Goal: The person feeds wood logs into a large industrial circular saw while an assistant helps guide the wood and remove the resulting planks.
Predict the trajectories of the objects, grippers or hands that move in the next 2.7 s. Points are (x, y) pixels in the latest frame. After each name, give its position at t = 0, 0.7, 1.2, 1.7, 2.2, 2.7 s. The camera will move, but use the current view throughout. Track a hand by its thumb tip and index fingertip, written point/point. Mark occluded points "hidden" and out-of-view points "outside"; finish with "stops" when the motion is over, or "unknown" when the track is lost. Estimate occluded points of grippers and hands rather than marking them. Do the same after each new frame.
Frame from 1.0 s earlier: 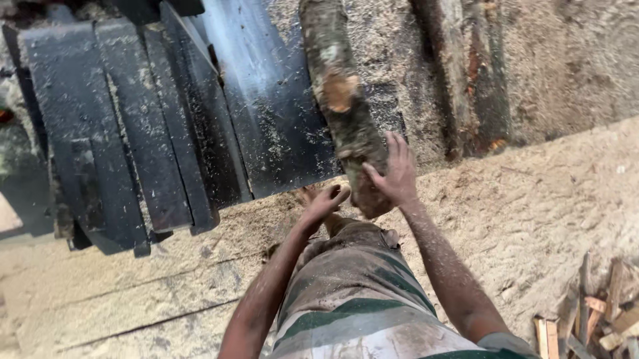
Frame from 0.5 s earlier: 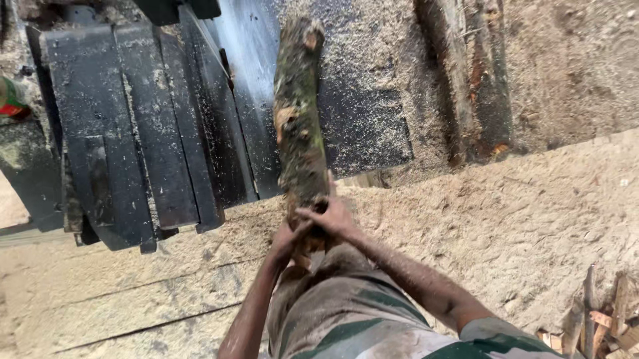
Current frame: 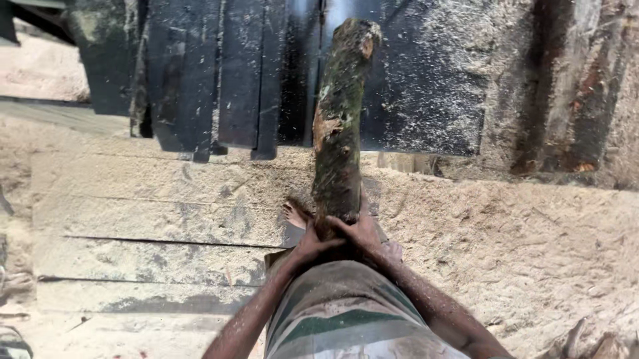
short bark-covered log: (339, 128) (325, 73) (331, 33) (330, 21) outside outside
left hand: (340, 242)/(325, 219) (333, 185)/(332, 171) (342, 152)/(307, 143) (346, 127)/(309, 123) (349, 92)/(306, 98) (360, 55)/(314, 76)
right hand: (329, 221)/(365, 185) (319, 166)/(356, 127) (326, 126)/(367, 87) (324, 99)/(359, 59) (340, 62)/(372, 43) (364, 35)/(367, 34)

